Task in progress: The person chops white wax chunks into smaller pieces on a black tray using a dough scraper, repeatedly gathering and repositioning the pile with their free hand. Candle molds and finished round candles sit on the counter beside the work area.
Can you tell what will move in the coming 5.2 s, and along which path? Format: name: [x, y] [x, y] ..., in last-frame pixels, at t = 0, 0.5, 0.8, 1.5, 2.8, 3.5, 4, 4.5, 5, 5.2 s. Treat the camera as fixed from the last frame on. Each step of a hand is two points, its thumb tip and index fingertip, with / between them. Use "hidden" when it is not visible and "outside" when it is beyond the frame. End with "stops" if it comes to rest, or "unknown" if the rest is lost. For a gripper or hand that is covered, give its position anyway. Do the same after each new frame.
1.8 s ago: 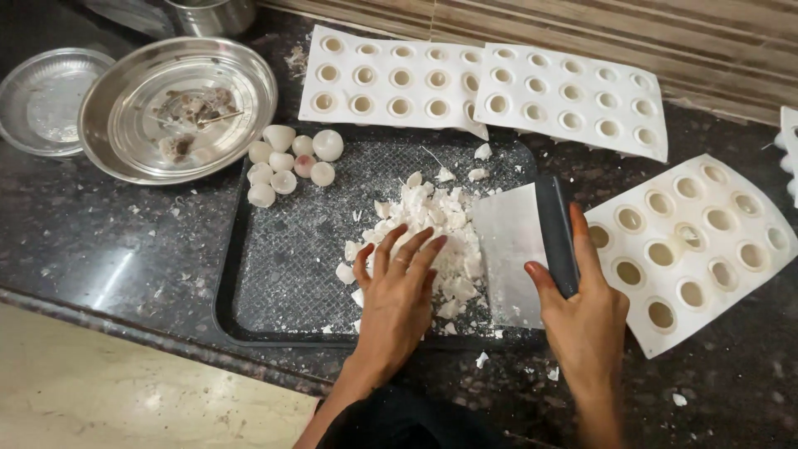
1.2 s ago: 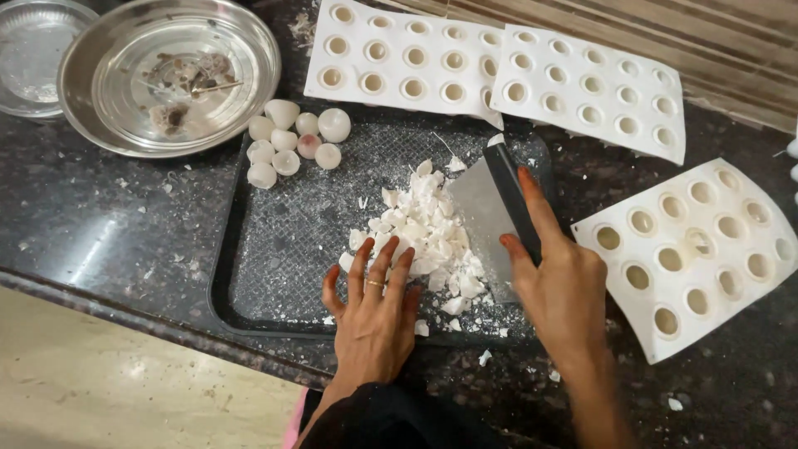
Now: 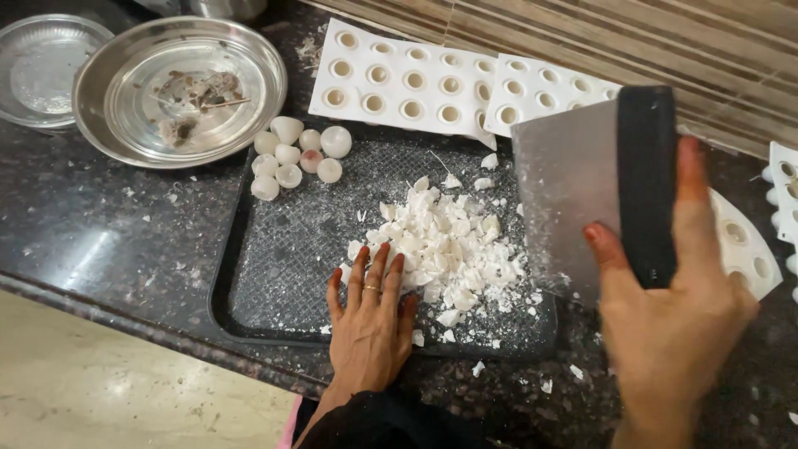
metal dough scraper with black handle: [596, 193] [466, 233] [464, 240] [468, 231] [455, 249] [455, 247] [444, 233] [511, 184] [438, 185] [477, 173]
left hand: [411, 297]/[398, 255] [409, 298]/[398, 256] [410, 299]/[396, 256] [408, 294]/[387, 245] [344, 106]/[330, 83] [345, 60]/[338, 55] [352, 70]/[335, 51] [381, 269]/[360, 209] [388, 290]/[365, 214] [389, 291]/[367, 215]
right hand: [571, 232]/[635, 156] [482, 287]/[482, 217] [489, 287]/[481, 221] [480, 259]/[501, 216] [462, 282]/[480, 244] [465, 281]/[479, 245] [452, 269]/[467, 232] [506, 218]/[576, 162] [446, 217]/[476, 155] [480, 210]/[530, 145]

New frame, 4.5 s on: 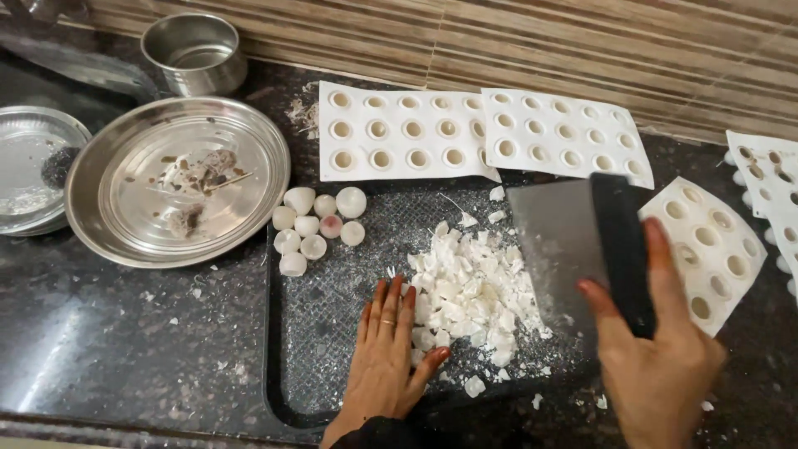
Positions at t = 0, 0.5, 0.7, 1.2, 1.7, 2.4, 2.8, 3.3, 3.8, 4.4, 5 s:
metal dough scraper with black handle: [580, 256] [489, 254] [537, 246] [490, 270] [549, 254] [461, 272] [551, 251] [493, 269] [481, 243] [605, 206] [630, 204]
left hand: [444, 343]/[406, 284] [454, 361]/[412, 288] [455, 361]/[414, 288] [455, 360]/[412, 289] [453, 357]/[410, 287] [458, 358]/[399, 283] [456, 356]/[396, 282] [456, 356]/[399, 281] [456, 353]/[399, 280] stops
right hand: [582, 289]/[643, 233] [504, 283]/[523, 222] [548, 280]/[587, 216] [507, 297]/[518, 243] [550, 295]/[588, 224] [501, 308]/[517, 243] [561, 291]/[601, 220] [513, 291]/[520, 222] [507, 287]/[508, 225] [597, 253]/[632, 177] [623, 242]/[683, 162]

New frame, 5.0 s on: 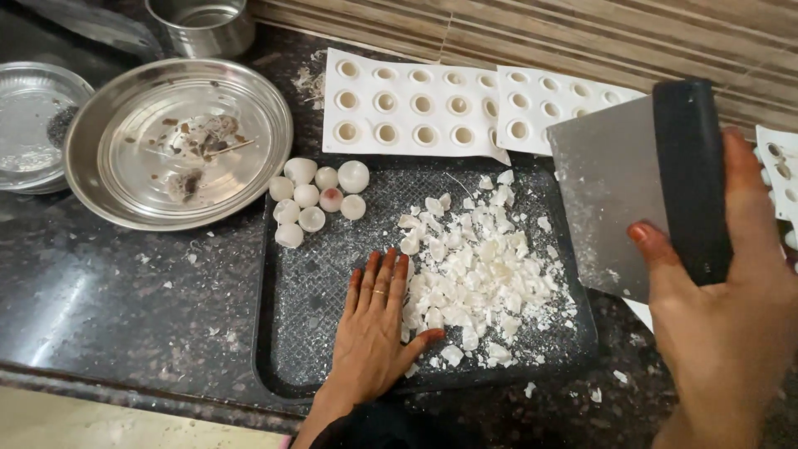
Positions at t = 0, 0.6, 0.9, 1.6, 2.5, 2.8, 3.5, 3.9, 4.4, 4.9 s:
metal dough scraper with black handle: [636, 190] [600, 208] [507, 237] [508, 247] [569, 232] [508, 246] [505, 251] [579, 241] [533, 179] [547, 199]
pile of white wax chunks: [474, 272] [474, 272] [474, 272] [474, 272] [474, 272] [474, 272] [474, 272] [474, 272] [498, 282] [500, 289]
left hand: [445, 332]/[396, 256] [443, 330]/[396, 257] [443, 332]/[398, 257] [443, 332]/[397, 259] [440, 328]/[397, 256] [441, 328]/[399, 257] [441, 327]/[398, 255] [447, 303]/[397, 239] [445, 219]/[416, 183] [433, 209]/[421, 184]
right hand: [625, 230]/[697, 146] [600, 241]/[659, 162] [521, 270]/[542, 200] [518, 270]/[538, 199] [574, 267]/[626, 200] [530, 274]/[560, 212] [532, 281]/[558, 218] [577, 265]/[620, 207] [558, 208]/[555, 184] [574, 224]/[561, 199]

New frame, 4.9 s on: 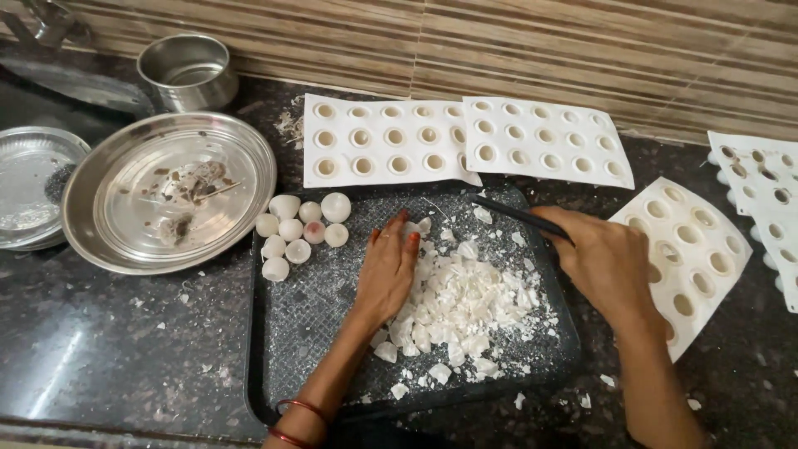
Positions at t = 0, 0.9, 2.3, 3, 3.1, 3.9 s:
metal dough scraper with black handle: [517, 216] [580, 239] [432, 288] [434, 286] [460, 274] [457, 277]
pile of white wax chunks: [459, 303] [454, 326] [413, 338] [407, 338] [409, 330] [406, 330]
left hand: [412, 233]/[402, 211] [382, 260]/[402, 237] [360, 304]/[378, 262] [349, 305]/[378, 261] [346, 306]/[375, 262] [346, 304]/[369, 263]
right hand: [545, 236]/[530, 214] [596, 275]/[631, 205] [481, 318]/[485, 252] [467, 319]/[460, 255] [470, 309]/[468, 247] [486, 301]/[485, 246]

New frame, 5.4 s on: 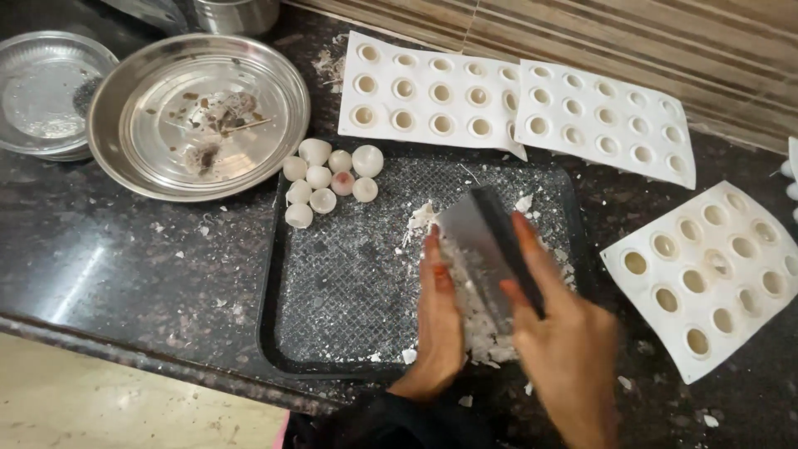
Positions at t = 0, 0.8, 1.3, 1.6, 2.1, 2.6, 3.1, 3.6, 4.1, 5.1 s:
metal dough scraper with black handle: [486, 256] [566, 249] [509, 253] [489, 251] [552, 245] [533, 287] [615, 276] [541, 266] [615, 241] [622, 217]
pile of white wax chunks: [476, 297] [473, 277] [488, 311] [468, 302] [504, 294] [499, 312] [499, 312] [499, 312] [500, 289] [496, 288]
left hand: [421, 268]/[414, 229] [385, 207]/[420, 189] [442, 261]/[430, 230] [412, 266]/[380, 227] [473, 276]/[443, 243] [432, 315]/[377, 304] [437, 337]/[376, 306] [441, 292]/[391, 264] [462, 270]/[448, 242] [454, 214]/[469, 194]
right hand: [516, 294]/[540, 225] [567, 284]/[609, 218] [527, 284]/[560, 223] [514, 290]/[533, 235] [554, 286]/[586, 221] [579, 302]/[613, 244] [608, 305]/[636, 248] [594, 295]/[618, 238] [619, 277]/[659, 216] [616, 250]/[642, 190]

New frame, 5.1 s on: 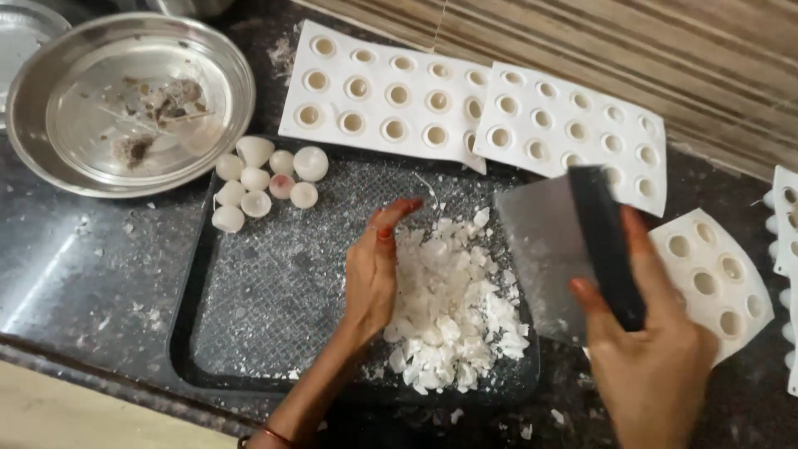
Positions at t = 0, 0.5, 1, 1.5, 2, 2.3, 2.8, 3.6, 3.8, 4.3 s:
metal dough scraper with black handle: [567, 253] [465, 247] [556, 250] [460, 266] [500, 268] [483, 275] [465, 274] outside outside outside
left hand: [381, 233]/[415, 205] [362, 213]/[380, 193] [427, 251]/[440, 228] [342, 241]/[338, 212] [309, 351]/[290, 306] [337, 375]/[322, 365] [353, 362]/[343, 356] [556, 245]/[561, 231] [565, 236]/[587, 217] [536, 359]/[541, 324]
right hand: [558, 290]/[592, 226] [508, 278]/[525, 217] [562, 289]/[607, 212] [490, 306]/[500, 246] [515, 302]/[538, 236] [513, 301]/[519, 243] [503, 296]/[532, 238] [782, 390]/outside outside outside

